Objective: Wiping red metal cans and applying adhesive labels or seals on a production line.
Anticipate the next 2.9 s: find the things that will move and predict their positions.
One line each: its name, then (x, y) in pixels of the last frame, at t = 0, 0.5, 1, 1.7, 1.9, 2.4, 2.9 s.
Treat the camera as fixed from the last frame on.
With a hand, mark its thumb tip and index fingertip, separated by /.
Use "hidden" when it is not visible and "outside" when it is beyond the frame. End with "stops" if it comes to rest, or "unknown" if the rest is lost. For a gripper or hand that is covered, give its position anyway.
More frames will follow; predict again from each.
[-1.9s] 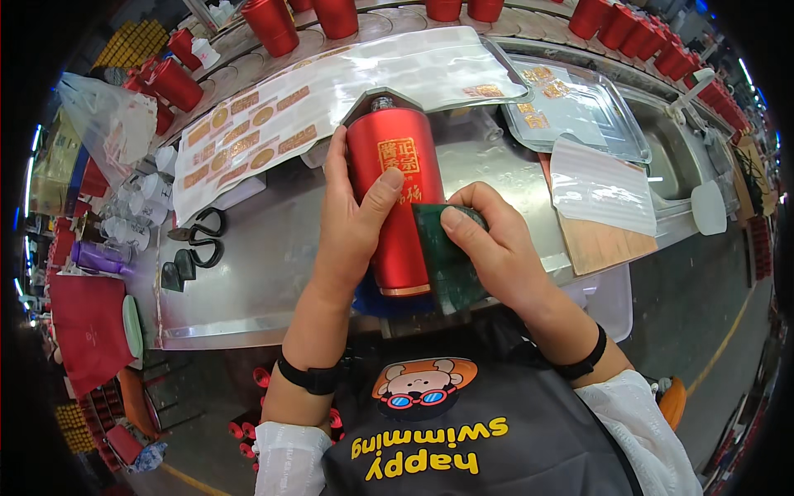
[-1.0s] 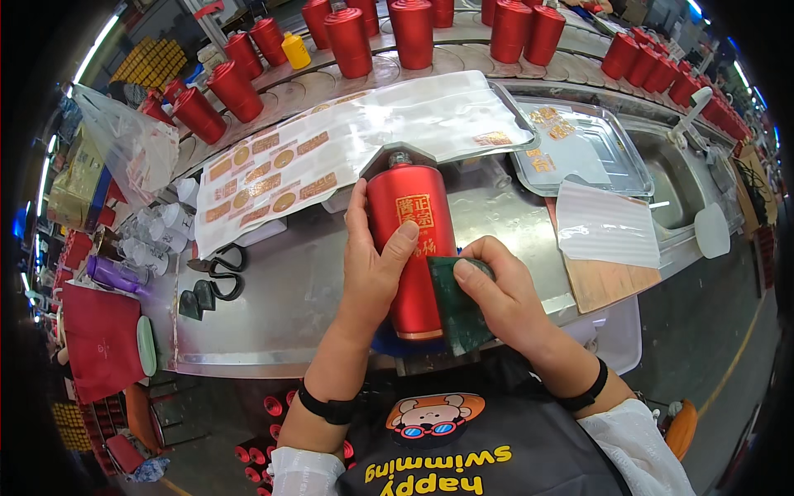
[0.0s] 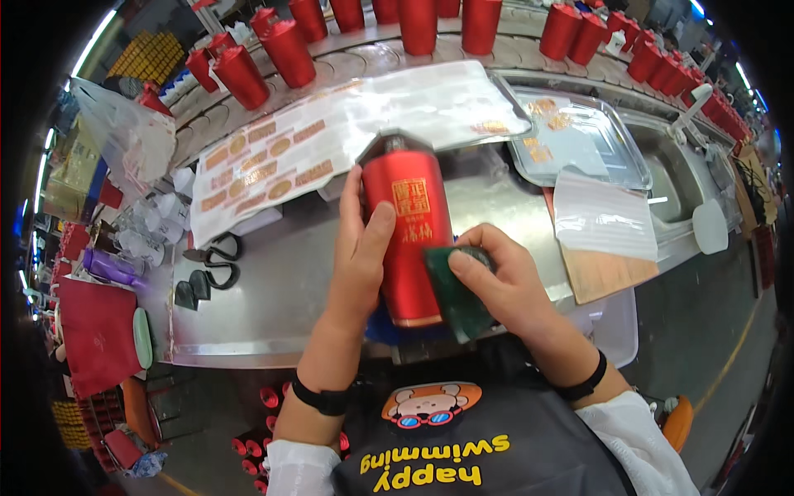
dark green scraper: (457, 291) (418, 204) (448, 142) (468, 268) (497, 204) (426, 312) (418, 211)
small grey wiping cloth: hidden hidden (364, 247) (402, 191) (417, 225) (358, 261) (358, 260)
left hand: (388, 207)/(365, 172) (415, 236)/(363, 190) (386, 275)/(351, 223) (399, 254)/(367, 178) (433, 280)/(430, 221) (426, 322)/(371, 255) (429, 319)/(366, 253)
right hand: (452, 257)/(454, 249) (427, 191)/(414, 167) (435, 182)/(429, 167) (469, 281)/(458, 264) (490, 220)/(489, 199) (428, 265)/(430, 256) (450, 220)/(443, 206)

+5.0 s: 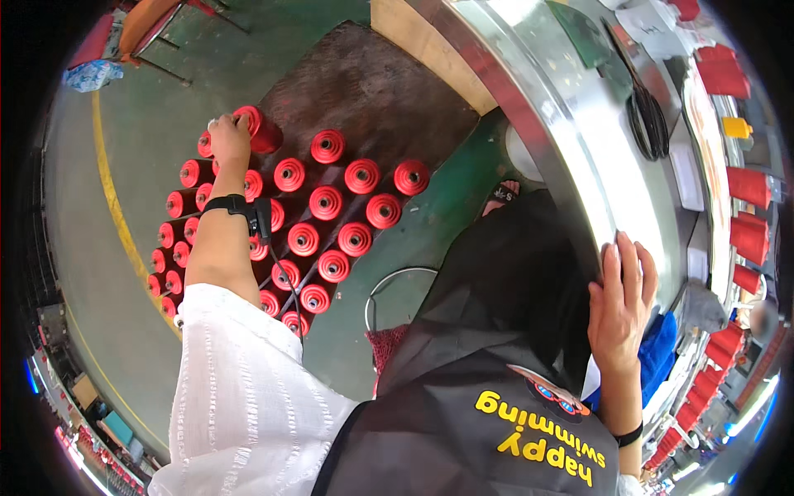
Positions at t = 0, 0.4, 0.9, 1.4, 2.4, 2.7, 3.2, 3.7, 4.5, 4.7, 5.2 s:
red bottle with gold label: (257, 129) (264, 144) (346, 142) hidden hidden hidden hidden hidden hidden hidden hidden
dark green scraper: hidden hidden hidden hidden hidden hidden hidden hidden (680, 387) (675, 363) hidden
plain red bottle: hidden hidden hidden (748, 190) (734, 207) (737, 209) (729, 252) (730, 285) (671, 377) (674, 348) (679, 335)
left hand: (250, 111)/(237, 114) (261, 135)/(252, 143) (346, 138)/(339, 125) (441, 197)/(440, 174) (728, 186)/(735, 157) (745, 195)/(739, 166) (753, 204)/(747, 192) (753, 202)/(749, 188) (701, 391)/(706, 347) (705, 356)/(697, 335) (706, 327)/(703, 304)
right hand: (604, 287)/(611, 248) (599, 296)/(610, 258) (651, 291)/(661, 263) (759, 178)/(760, 176) (735, 258)/(742, 247) (735, 237)/(746, 229) (728, 221)/(734, 209) (743, 267)/(746, 265) (724, 361)/(710, 338) (717, 340)/(702, 318) (682, 364)/(688, 349)

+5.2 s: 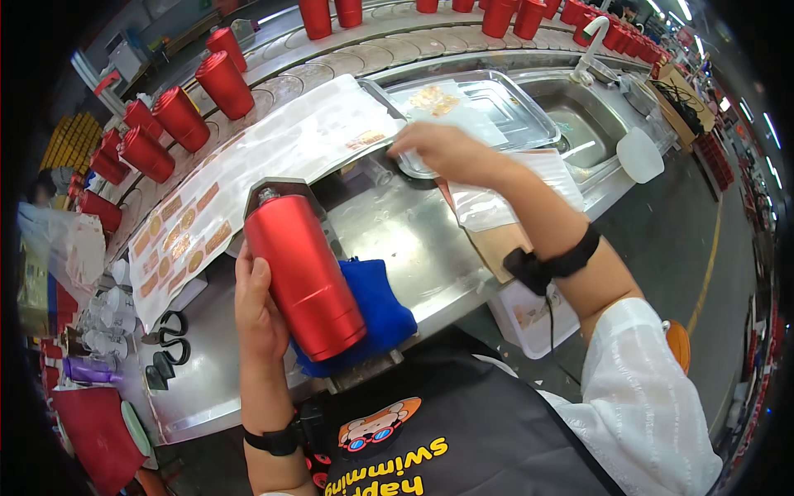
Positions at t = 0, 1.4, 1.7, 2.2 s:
small grey wiping cloth: hidden (259, 310) (315, 324) (424, 344)
plain red bottle: (303, 273) (302, 269) (291, 255) (393, 286)
left hand: (261, 256)/(272, 227) (293, 340)/(279, 295) (267, 313)/(260, 280) (422, 359)/(425, 355)
right hand: (425, 150)/(402, 146) (438, 266)/(436, 255) (438, 285)/(441, 275) (455, 305)/(450, 300)

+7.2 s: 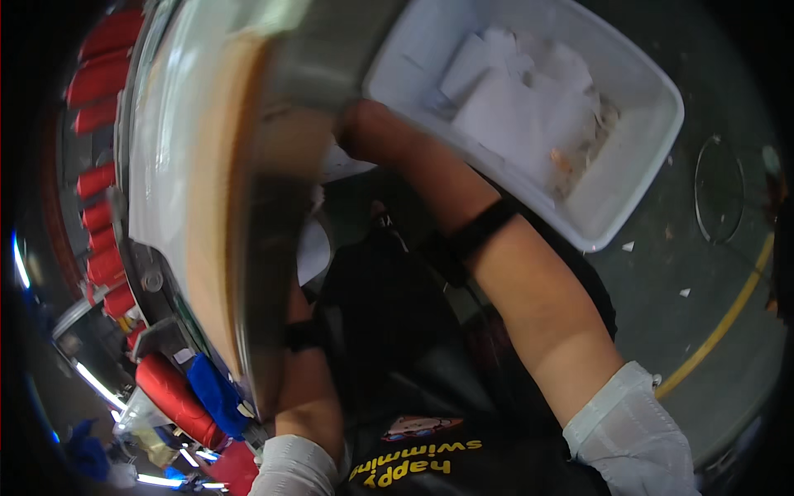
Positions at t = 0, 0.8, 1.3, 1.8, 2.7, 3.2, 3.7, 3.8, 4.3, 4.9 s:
stack of printed decal sheets: hidden (262, 186) (263, 186) (258, 190) (264, 194) (282, 206) (287, 213) (285, 216) (286, 215) (284, 222)
left hand: (283, 188)/(290, 192) (243, 165)/(245, 182) (236, 193)/(252, 198) (251, 177)/(248, 187) (247, 140)/(244, 160) (246, 162)/(245, 181) (251, 182)/(256, 190) (252, 174)/(261, 184) (254, 171)/(250, 188) (258, 195)/(251, 201)
right hand: (342, 136)/(327, 130) (359, 109)/(356, 107) (293, 213)/(312, 205) (290, 215)/(297, 217) (310, 223)/(309, 223) (313, 222)/(318, 219) stops

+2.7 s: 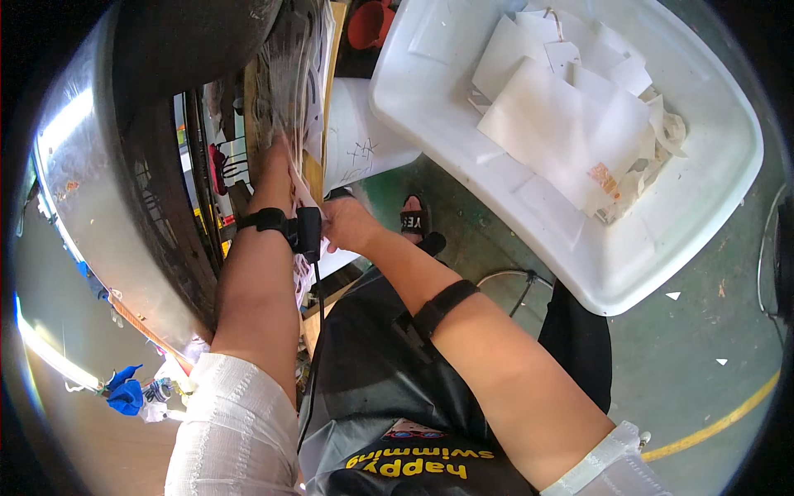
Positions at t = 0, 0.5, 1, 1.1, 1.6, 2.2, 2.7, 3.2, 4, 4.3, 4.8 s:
stack of printed decal sheets: (301, 188) (317, 201) (319, 209) (315, 213) (316, 212) (313, 220) (314, 221) (316, 223) (312, 222) stops
left hand: (292, 131)/(293, 147) (290, 154)/(293, 168) (292, 175)/(302, 178) (290, 170)/(306, 173) (293, 166)/(293, 178) (298, 188)/(294, 191) (299, 189)/(297, 190) (299, 189)/(292, 187) (299, 189)/(293, 189) (303, 188)/(296, 191) (299, 193)/(290, 195)
right hand: (332, 228)/(333, 227) (334, 227)/(341, 224) (339, 222)/(341, 222) (340, 223)/(341, 223) (336, 222)/(341, 224) (336, 223)/(344, 225) stops

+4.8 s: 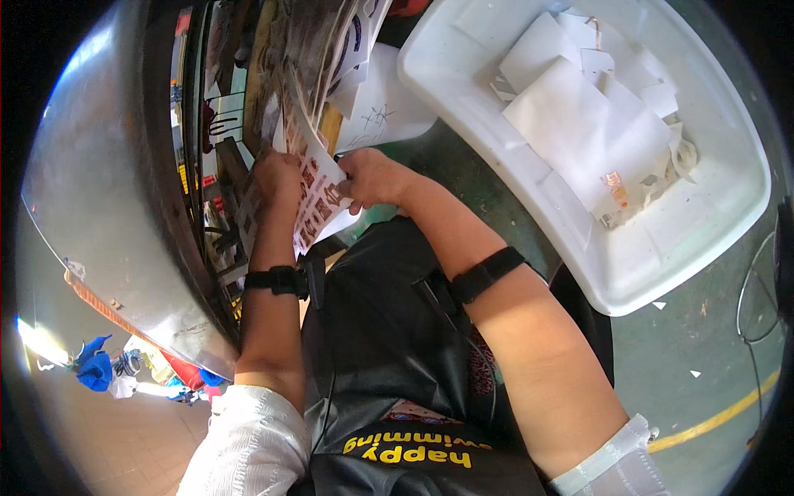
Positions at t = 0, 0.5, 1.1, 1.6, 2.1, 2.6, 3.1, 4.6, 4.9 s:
decal sheet with gold characters: hidden (325, 201) (350, 173) (396, 185) (440, 246) (523, 219) (488, 220) (492, 239) (494, 235)
stack of printed decal sheets: (313, 184) (278, 178) (256, 228) (243, 372) (243, 372) (283, 235) (287, 194) (282, 213) (281, 206)
left hand: (288, 153)/(277, 155) (304, 235)/(299, 224) (320, 229)/(305, 201) (312, 195)/(316, 173) (349, 201)/(344, 167) (341, 201)/(314, 168) (298, 200)/(298, 186) (332, 199)/(302, 172) (323, 195)/(299, 167)
right hand: (343, 192)/(347, 192) (317, 165)/(336, 179) (362, 171)/(358, 160) (424, 187)/(432, 162) (479, 294)/(474, 242) (559, 213)/(569, 176) (531, 218)/(539, 176) (533, 206)/(576, 123) (532, 202)/(566, 127)

